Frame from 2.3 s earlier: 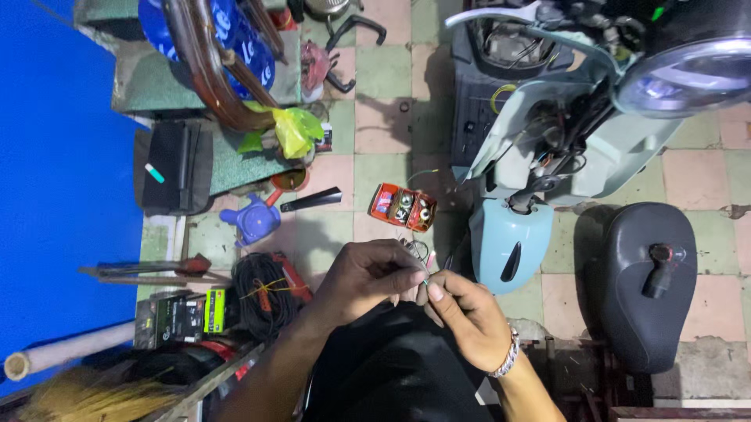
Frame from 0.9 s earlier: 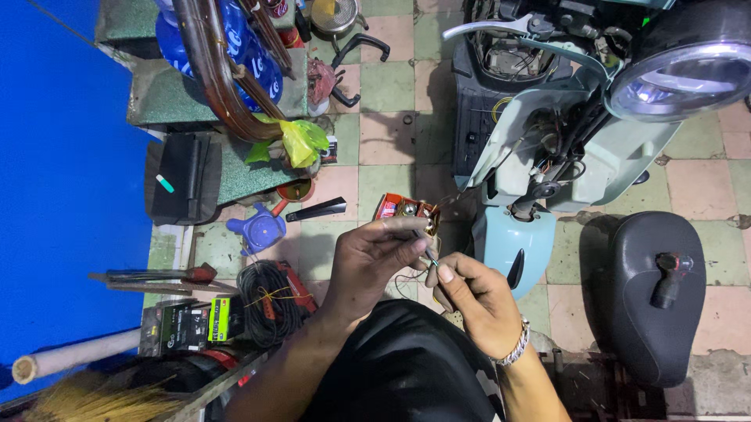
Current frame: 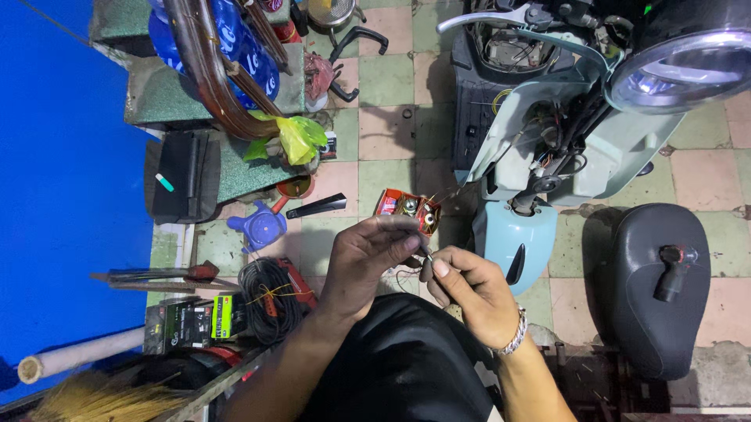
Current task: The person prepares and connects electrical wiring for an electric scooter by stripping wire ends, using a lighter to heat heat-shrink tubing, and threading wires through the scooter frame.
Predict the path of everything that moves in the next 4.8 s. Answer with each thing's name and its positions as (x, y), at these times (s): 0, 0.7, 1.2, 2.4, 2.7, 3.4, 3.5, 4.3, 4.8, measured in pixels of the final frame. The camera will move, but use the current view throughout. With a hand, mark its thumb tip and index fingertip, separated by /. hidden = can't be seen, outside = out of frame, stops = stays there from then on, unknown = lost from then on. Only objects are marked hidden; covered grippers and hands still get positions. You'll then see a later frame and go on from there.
bundle of thin coloured wires: (431, 260) (435, 251) (435, 248) (404, 308) (418, 275) (413, 287) (413, 285) (419, 293) (422, 304)
left hand: (411, 244)/(414, 226) (423, 255)/(424, 230) (430, 245)/(423, 214) (348, 392)/(350, 397) (411, 298)/(396, 273) (413, 289)/(412, 297) (413, 288)/(411, 292) (421, 299)/(417, 308) (421, 310)/(419, 317)
right hand: (440, 264)/(429, 283) (443, 253)/(429, 227) (439, 256)/(444, 205) (423, 266)/(421, 269) (419, 276)/(415, 276) (416, 283)/(415, 283) (416, 282)/(414, 281) (423, 279)/(420, 282) (425, 286)/(419, 291)

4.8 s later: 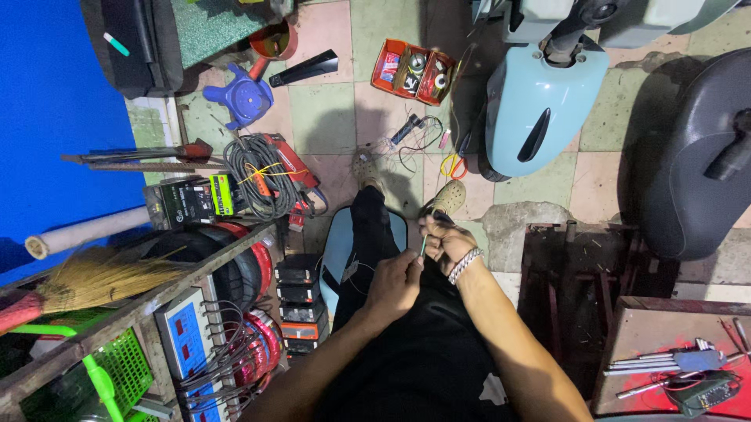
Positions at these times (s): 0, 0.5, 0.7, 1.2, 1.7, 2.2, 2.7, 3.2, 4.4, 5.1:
bundle of thin coloured wires: (424, 245) (428, 252) (425, 249) (419, 247) (420, 235) (428, 208) (444, 133) (431, 140) (457, 118) (455, 126)
left hand: (419, 261)/(417, 267) (422, 302)/(415, 303) (402, 320)/(389, 324) (403, 319)/(391, 321) (402, 318)/(392, 322) (384, 338)/(377, 337) (428, 174)/(416, 150) (424, 155)/(424, 162) (420, 171)/(423, 162) (402, 121)/(420, 133)
right hand: (430, 219)/(424, 223) (439, 202)/(432, 205) (442, 198)/(434, 201) (430, 195)/(428, 197) (434, 178)/(433, 180) (453, 129)/(449, 129) (443, 136)/(440, 139) (441, 118)/(437, 119) (491, 58)/(488, 54) (481, 89)/(474, 90)

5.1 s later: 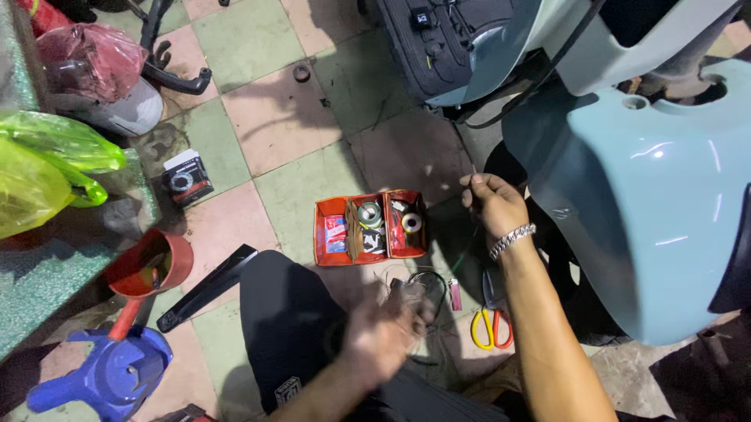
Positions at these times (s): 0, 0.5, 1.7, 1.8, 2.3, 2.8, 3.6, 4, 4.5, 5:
bundle of thin coloured wires: (466, 249) (471, 204) (450, 209) (455, 205) (470, 206) (500, 199) (484, 196) (478, 191) (481, 192) (484, 194)
red cigarette lighter: (455, 294) (455, 294) hidden hidden hidden (472, 158) (469, 156) (463, 147) stops
left hand: (376, 286)/(418, 292) (450, 124)/(457, 129) (448, 204)/(455, 208) (453, 207)/(460, 211) (473, 209)/(474, 212) (509, 198)/(504, 196) (492, 198)/(487, 193) (482, 195)/(479, 192) (487, 196)/(482, 195) (490, 197)/(485, 197)
right hand: (475, 176)/(463, 183) (473, 194)/(463, 204) (459, 292)/(467, 287) (455, 293)/(466, 286) (464, 253)/(476, 251) (507, 206)/(510, 208) (451, 156)/(455, 155) (450, 144)/(449, 141) stops

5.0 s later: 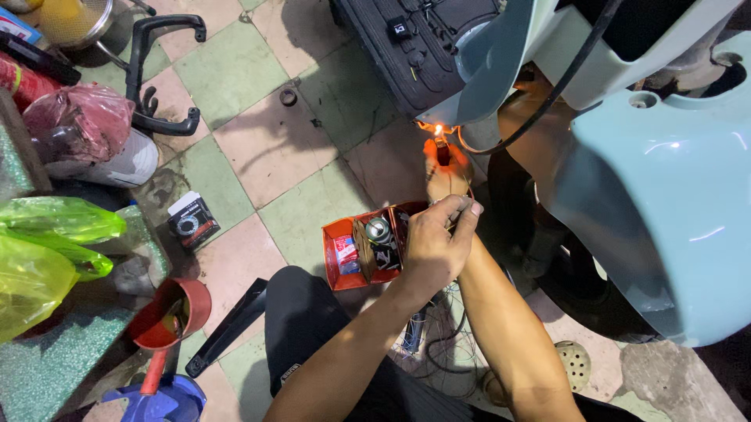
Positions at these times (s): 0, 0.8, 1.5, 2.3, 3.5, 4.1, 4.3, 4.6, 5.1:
bundle of thin coloured wires: (472, 202) (473, 200) (472, 201) (474, 202) (430, 202) (380, 198) stops
red cigarette lighter: (442, 151) (443, 153) (446, 154) (448, 158) (445, 169) (447, 157) stops
left hand: (477, 205)/(474, 205) (477, 204)/(474, 203) (476, 203)/(473, 206) (478, 206)/(474, 207) (429, 208)/(430, 208) (376, 208)/(381, 209) stops
right hand: (430, 147)/(433, 147) (473, 189)/(478, 190) (480, 206)/(482, 214) (479, 209)/(483, 214) (432, 164)/(442, 174) (429, 153)/(438, 157) (429, 151)/(439, 154) (429, 157)/(438, 153) (432, 152)/(441, 144)

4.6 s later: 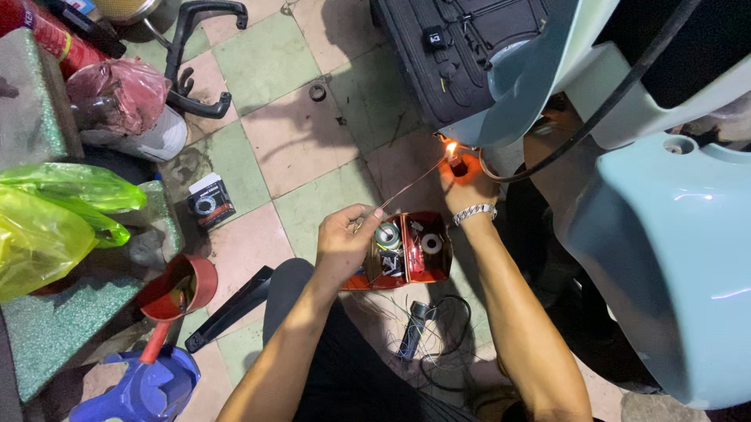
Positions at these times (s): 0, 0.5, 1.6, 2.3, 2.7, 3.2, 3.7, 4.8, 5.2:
bundle of thin coloured wires: (387, 203) (389, 208) (424, 249) (412, 212) (451, 267) (417, 287) (424, 297) (433, 279) (436, 278)
red cigarette lighter: (456, 165) (461, 163) (488, 220) (414, 297) (507, 274) (472, 286) (448, 314) (431, 314) (425, 319)
left hand: (378, 212)/(384, 214) (382, 216)/(386, 218) (384, 278)/(388, 288) (389, 217)/(399, 223) (385, 307)/(392, 317) (328, 298)/(327, 297) (346, 278)/(349, 275) (376, 284)/(387, 284) (385, 299)/(391, 297)
right hand: (442, 166)/(453, 163) (446, 162)/(457, 155) (462, 214)/(463, 218) (388, 293)/(387, 299) (478, 258)/(470, 259) (458, 293)/(460, 275) (429, 313)/(432, 295) (397, 309)/(397, 313) (397, 316)/(399, 313)

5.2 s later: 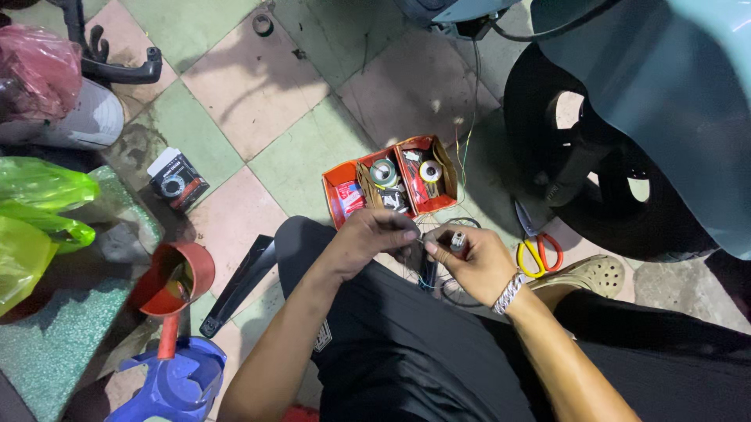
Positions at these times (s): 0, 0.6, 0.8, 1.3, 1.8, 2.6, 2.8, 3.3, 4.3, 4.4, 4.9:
bundle of thin coloured wires: (460, 199) (467, 197) (462, 196) (462, 191) (445, 183) (446, 194) (448, 194) (448, 190) (455, 199) (453, 207) hidden
red cigarette lighter: (458, 244) (470, 254) (487, 251) (486, 237) (476, 242) (473, 245) (471, 242) (478, 233) (455, 237) (468, 252) hidden
black heat-shrink tube: hidden hidden hidden hidden (413, 217) (412, 222) (412, 221) (410, 218) (409, 238) hidden hidden
left hand: (412, 234)/(417, 232) (423, 188)/(427, 188) (437, 192)/(434, 194) (427, 189)/(422, 177) (397, 207)/(407, 194) (398, 216)/(399, 198) (399, 216)/(401, 198) (412, 228)/(409, 202) (417, 256)/(409, 234) (417, 269)/(411, 252) unknown
right hand: (428, 248)/(429, 245) (454, 256)/(458, 247) (459, 246)/(462, 254) (455, 231)/(453, 235) (431, 237)/(426, 237) (425, 244)/(420, 238) (426, 245)/(421, 237) (431, 242)/(425, 221) (430, 260)/(412, 222) (449, 266)/(441, 229) unknown

